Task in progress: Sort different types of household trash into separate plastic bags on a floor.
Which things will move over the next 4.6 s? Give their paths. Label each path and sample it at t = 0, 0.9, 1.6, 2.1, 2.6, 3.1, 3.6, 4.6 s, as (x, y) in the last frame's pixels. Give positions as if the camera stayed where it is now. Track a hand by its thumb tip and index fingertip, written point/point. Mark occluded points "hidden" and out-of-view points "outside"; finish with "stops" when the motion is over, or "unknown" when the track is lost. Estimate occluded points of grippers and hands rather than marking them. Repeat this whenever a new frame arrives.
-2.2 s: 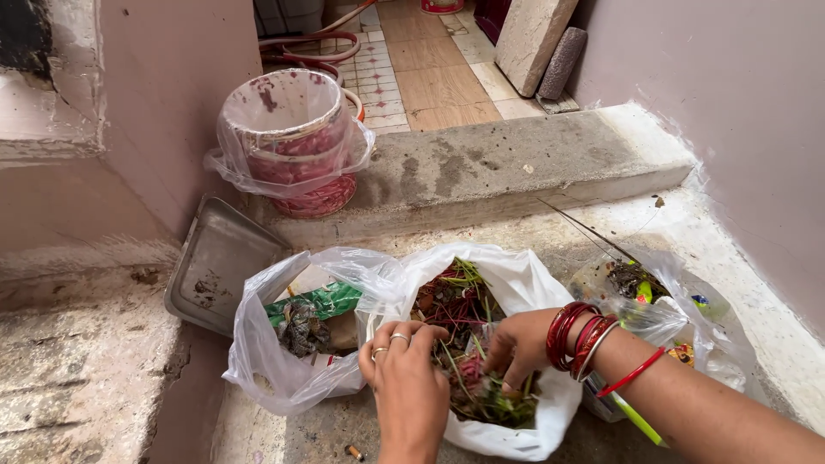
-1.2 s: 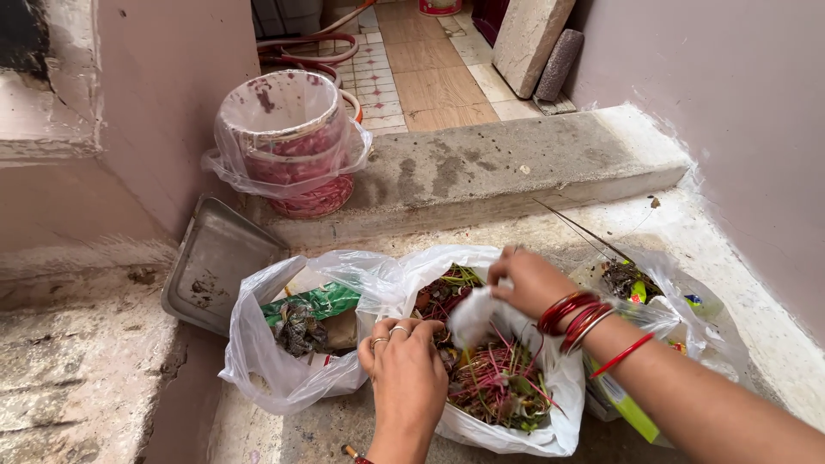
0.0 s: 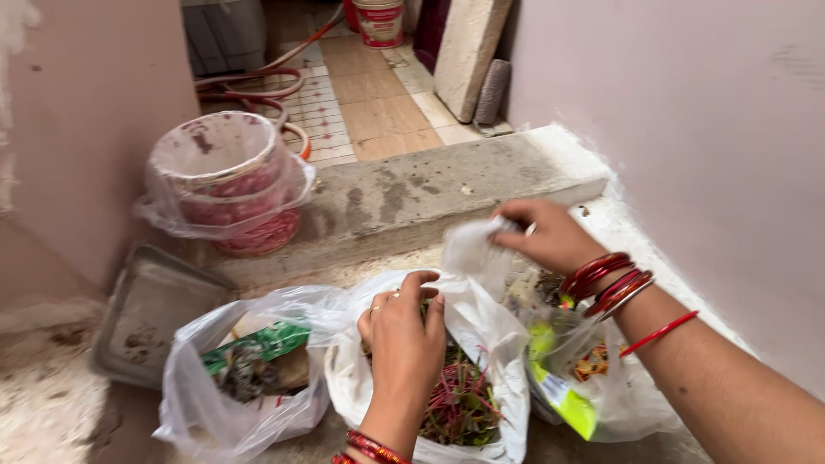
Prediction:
small clear plastic scrap: (474, 251) (623, 255) (587, 339) (618, 312) (584, 317) (579, 325) (595, 311) hidden
translucent bag of mixed trash: (593, 361) (593, 361) (610, 356) (589, 355) (594, 350) (592, 359) (584, 365) (570, 359)
lime green packet: (557, 380) (557, 380) (557, 380) (557, 380) (557, 380) (557, 380) (557, 380) (542, 364)
left hand: (440, 299)/(434, 280) (545, 310)/(539, 289) (541, 387)/(552, 362) (526, 387)/(509, 374) (599, 417)/(554, 388) (582, 391)/(543, 388) (557, 349)/(531, 323) (503, 362)/(481, 358)
right hand: (493, 240)/(496, 233) (641, 241)/(648, 228) (594, 330)/(569, 309) (649, 292)/(648, 286) (608, 335)/(578, 309) (617, 342)/(610, 319) (635, 291)/(634, 270) (551, 347)/(542, 336)

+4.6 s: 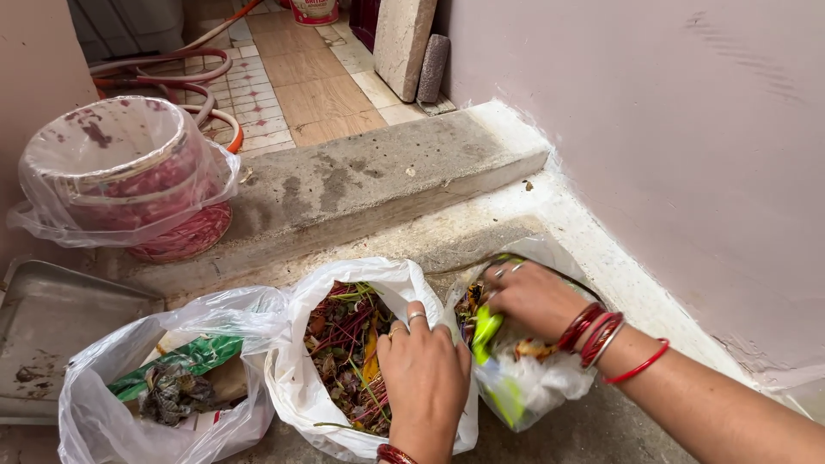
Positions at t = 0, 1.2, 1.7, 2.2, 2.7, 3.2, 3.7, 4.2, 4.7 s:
white and purple sachet: hidden hidden hidden hidden hidden (498, 329) (475, 319) hidden hidden
lime green packet: (492, 348) (525, 354) (526, 362) (526, 362) (526, 362) (526, 362) (516, 361) (528, 353) (523, 336)
left hand: (458, 347)/(436, 345) (450, 363)/(431, 370) (442, 363)/(427, 364) (439, 360)/(427, 318) (447, 362)/(426, 315) (457, 353)/(434, 310) (459, 358)/(461, 312) (446, 367)/(432, 357) (445, 361)/(435, 331)
right hand: (505, 327)/(496, 317) (523, 335)/(520, 316) (476, 331)/(451, 335) (480, 326)/(480, 320) (482, 334)/(486, 338) (511, 317)/(512, 313) (499, 336)/(490, 323) (535, 321)/(523, 315) (471, 341)/(470, 340)

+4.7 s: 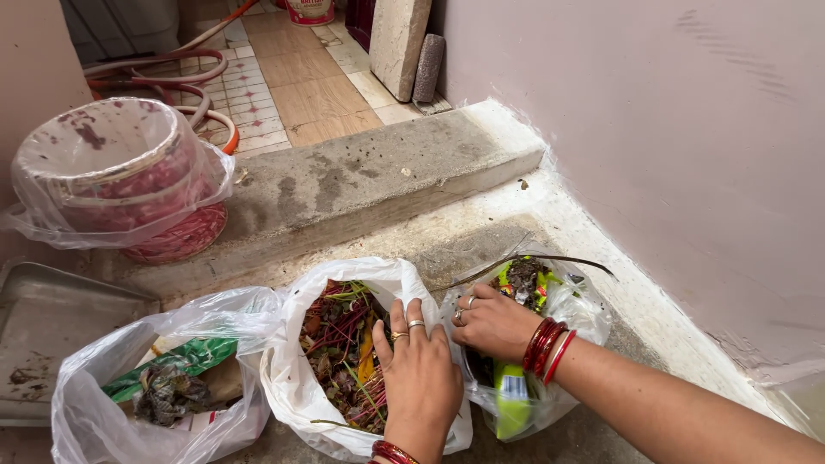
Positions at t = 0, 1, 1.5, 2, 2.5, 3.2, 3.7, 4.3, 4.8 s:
translucent bag of mixed trash: (528, 342) (532, 335) (546, 334) (544, 335) (538, 333) (536, 336) (533, 333) (521, 341) (525, 337)
white and purple sachet: hidden (493, 317) (520, 247) (516, 213) (553, 155) (451, 232) (452, 254) stops
lime green packet: (513, 374) (513, 374) (513, 374) (513, 374) (513, 374) (513, 374) (513, 374) (514, 300) (511, 294)
left hand: (443, 358)/(433, 329) (475, 336)/(475, 338) (480, 348)/(482, 354) (477, 350)/(466, 340) (477, 343)/(465, 337) (481, 349)/(461, 348) (472, 351)/(471, 342) (487, 366)/(477, 332) (468, 346)/(448, 310)
right hand: (469, 338)/(468, 337) (500, 286)/(491, 276) (556, 240)/(551, 230) (558, 215)/(548, 216) (604, 169)/(595, 164) (487, 225)/(481, 210) (527, 336)/(495, 325) (531, 268)/(522, 258) (555, 246)/(548, 242)

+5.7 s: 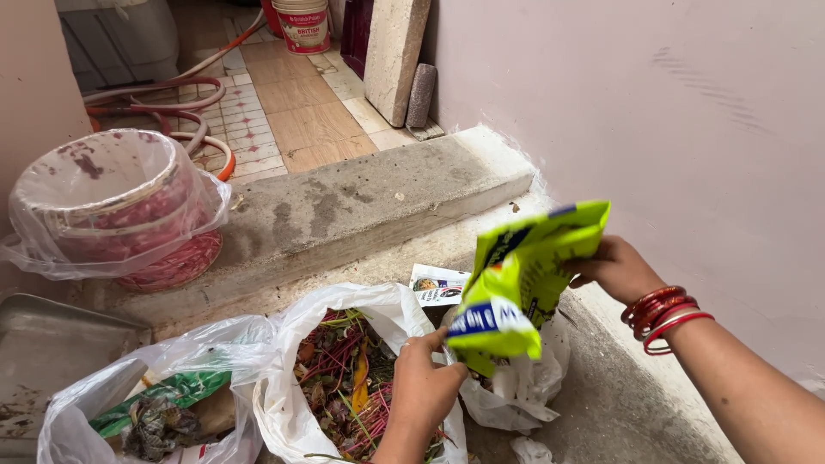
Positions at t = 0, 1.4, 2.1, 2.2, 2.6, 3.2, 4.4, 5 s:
translucent bag of mixed trash: (516, 367) (510, 358) (511, 361) (516, 367) (512, 364) (508, 352) (505, 343) (502, 328)
lime green packet: (522, 281) (488, 246) (521, 220) (540, 255) (526, 264) (444, 251) stops
crumpled white plastic with orange wrapper: hidden hidden hidden hidden hidden hidden (493, 403) (527, 419)
left hand: (459, 368)/(440, 329) (467, 376)/(448, 335) (461, 369)/(437, 328) (450, 363)/(426, 326) (454, 362)/(430, 320) (460, 371)/(440, 327) (448, 379)/(452, 334) (433, 359)/(452, 318)
right hand: (572, 264)/(560, 256) (544, 241)/(544, 248) (571, 219)/(565, 204) (573, 226)/(567, 202) (572, 247)/(555, 232) (512, 260)/(514, 249) (485, 449)/(477, 445) (520, 392)/(513, 385)

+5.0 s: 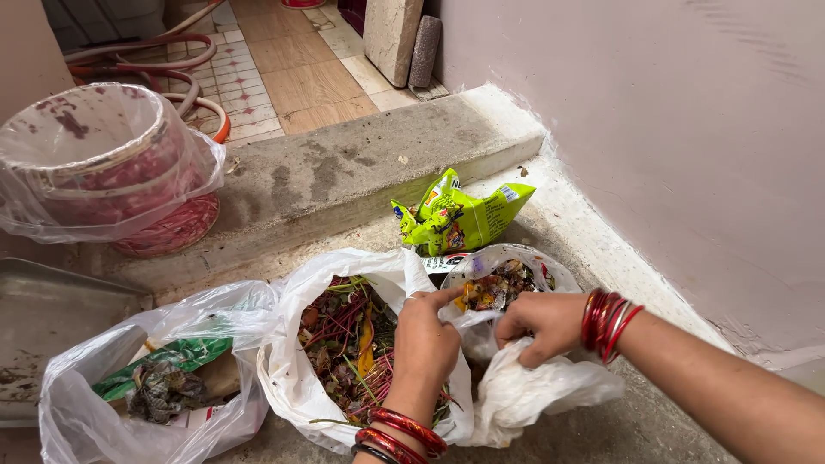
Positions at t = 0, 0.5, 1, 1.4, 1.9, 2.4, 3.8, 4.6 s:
translucent bag of mixed trash: (509, 299) (514, 333) (523, 324) (523, 328) (528, 322) (519, 314) (502, 324) (506, 311)
crumpled white plastic with orange wrapper: (535, 389) (542, 301) (532, 233) (504, 226) (485, 199) (459, 164) (440, 231) (440, 231)
left hand: (438, 330)/(458, 289) (441, 331)/(451, 292) (458, 321)/(461, 283) (455, 315)/(450, 281) (453, 292)/(447, 262) (469, 286)/(456, 272) (455, 344)/(424, 280) (420, 274)/(422, 245)
right hand: (527, 362)/(520, 355) (531, 280)/(526, 273) (552, 213)/(548, 195) (525, 208)/(519, 183) (514, 193)/(503, 170) (497, 170)/(480, 152) (578, 316)/(582, 272) (576, 237)/(571, 258)

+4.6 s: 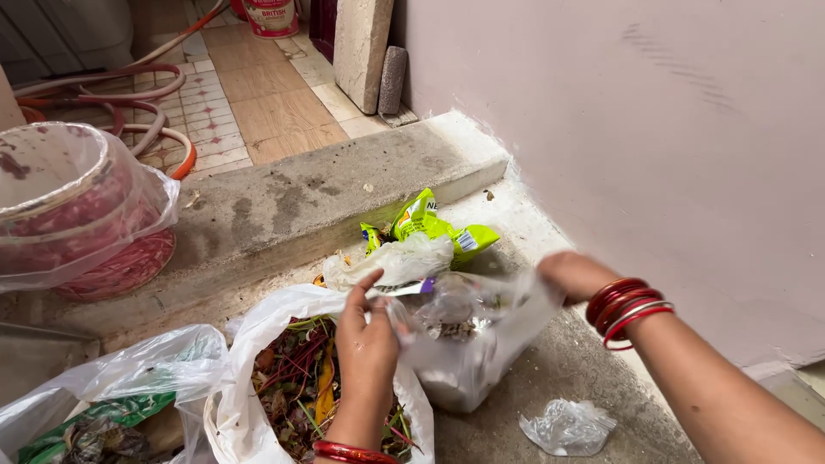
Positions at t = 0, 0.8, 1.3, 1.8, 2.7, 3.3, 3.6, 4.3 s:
red and silver foil wrapper: (492, 332) (492, 332) (492, 332) (492, 338) (468, 321) (461, 320) (466, 279) (414, 246)
left hand: (382, 304)/(384, 275) (399, 374)/(379, 302) (461, 406)/(413, 313) (457, 416)/(397, 318) (440, 403)/(387, 307) (437, 395)/(383, 309) (436, 393)/(383, 309) (447, 438)/(384, 332)
right hand: (538, 261)/(535, 281) (558, 282)/(516, 212) (578, 283)/(519, 234) (507, 342)/(515, 339) (488, 312)/(498, 311) (482, 317)/(491, 302) (491, 242)/(495, 246) (460, 321)/(451, 316)

